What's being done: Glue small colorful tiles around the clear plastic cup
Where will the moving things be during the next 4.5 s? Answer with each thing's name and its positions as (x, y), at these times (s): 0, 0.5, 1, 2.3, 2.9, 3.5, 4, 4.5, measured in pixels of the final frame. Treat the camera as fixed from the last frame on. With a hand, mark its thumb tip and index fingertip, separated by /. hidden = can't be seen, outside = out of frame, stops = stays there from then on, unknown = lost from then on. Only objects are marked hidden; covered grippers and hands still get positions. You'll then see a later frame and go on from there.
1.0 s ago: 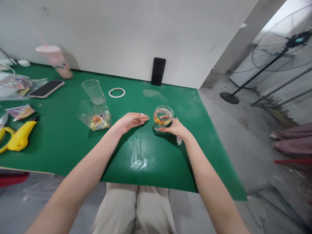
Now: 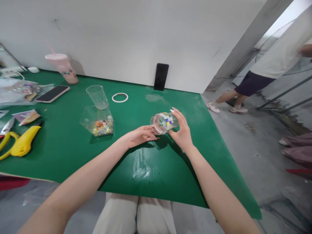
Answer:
left hand: (155, 137)/(161, 129) (156, 138)/(162, 130) (153, 137)/(161, 129) (153, 139)/(161, 128) (152, 133)/(159, 128) stops

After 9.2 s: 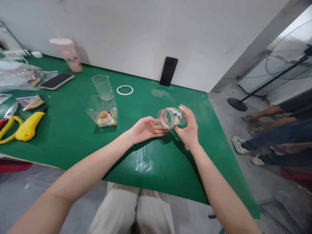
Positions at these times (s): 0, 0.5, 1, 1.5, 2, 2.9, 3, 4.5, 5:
clear cup decorated with tiles: (171, 118) (173, 115) (178, 116) stops
clear bag of colorful tiles: (104, 114) (104, 114) (104, 114) (104, 114) (104, 114) (114, 119) stops
left hand: (157, 122)/(164, 122) (152, 107)/(159, 114) (158, 113)/(161, 116) (129, 103)/(138, 97) (106, 112)/(106, 110) (120, 122)/(117, 121) (121, 126)/(118, 125) (118, 126)/(115, 123) (111, 126)/(114, 125)
right hand: (175, 123)/(180, 109) (167, 124)/(175, 117) (170, 124)/(175, 121) (173, 131)/(178, 118) (185, 127)/(184, 115) (187, 126)/(185, 114) (187, 126)/(185, 114) (186, 127)/(185, 114) (187, 127)/(189, 112)

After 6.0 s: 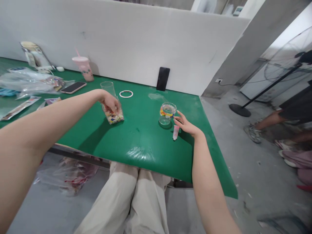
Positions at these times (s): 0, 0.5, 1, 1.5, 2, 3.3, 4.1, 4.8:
pink glue tube: (176, 132) (176, 132) (176, 132) (176, 132) (175, 133) (172, 115) (173, 111) (171, 109)
left hand: (117, 118)/(116, 118) (114, 109)/(116, 108) (128, 96)/(125, 94) (170, 139)/(167, 141) (167, 134)/(159, 135) (164, 127)/(164, 129) (165, 125)/(165, 130) (163, 123)/(164, 126)
right hand: (173, 121)/(177, 111) (173, 121)/(176, 111) (173, 126)/(173, 117) (171, 134)/(177, 126) (168, 135)/(174, 127) (170, 108)/(170, 113) (170, 110)/(169, 113) (172, 108)/(164, 108)

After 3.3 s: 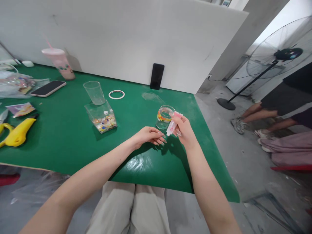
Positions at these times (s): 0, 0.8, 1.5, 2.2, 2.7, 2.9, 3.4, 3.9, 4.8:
pink glue tube: (174, 124) (175, 121) (174, 118) (176, 117) (179, 117) (178, 118) (179, 118) (177, 118) (176, 119)
small mosaic tile: hidden hidden hidden (161, 131) (162, 128) (162, 125) stops
left hand: (164, 135)/(164, 137) (165, 133)/(165, 138) (162, 130)/(163, 133) (161, 129)/(164, 133) (156, 122)/(165, 129) (154, 119)/(166, 125) (154, 118)/(167, 125) (152, 116)/(167, 124) (152, 116)/(166, 124)
right hand: (171, 115)/(170, 119) (172, 119)/(170, 121) (176, 118)/(165, 116) (174, 114)/(165, 116) (173, 115)/(170, 116) (170, 116)/(170, 118) (172, 116)/(172, 119) (169, 118)/(171, 121) (169, 117)/(170, 122)

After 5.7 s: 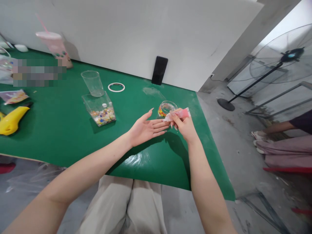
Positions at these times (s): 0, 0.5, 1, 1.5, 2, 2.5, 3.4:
pink glue tube: (177, 115) (177, 115) (176, 115) (174, 116) (172, 117) stops
left hand: (152, 111)/(166, 120) (153, 112)/(166, 121) (158, 119)/(167, 121) (160, 122)/(167, 124) (161, 123)/(166, 125) stops
right hand: (171, 112)/(172, 118) (170, 113)/(171, 118) (169, 113)/(170, 118) (166, 115)/(167, 120) (164, 117)/(166, 121) (164, 118)/(165, 122) (164, 119)/(165, 123)

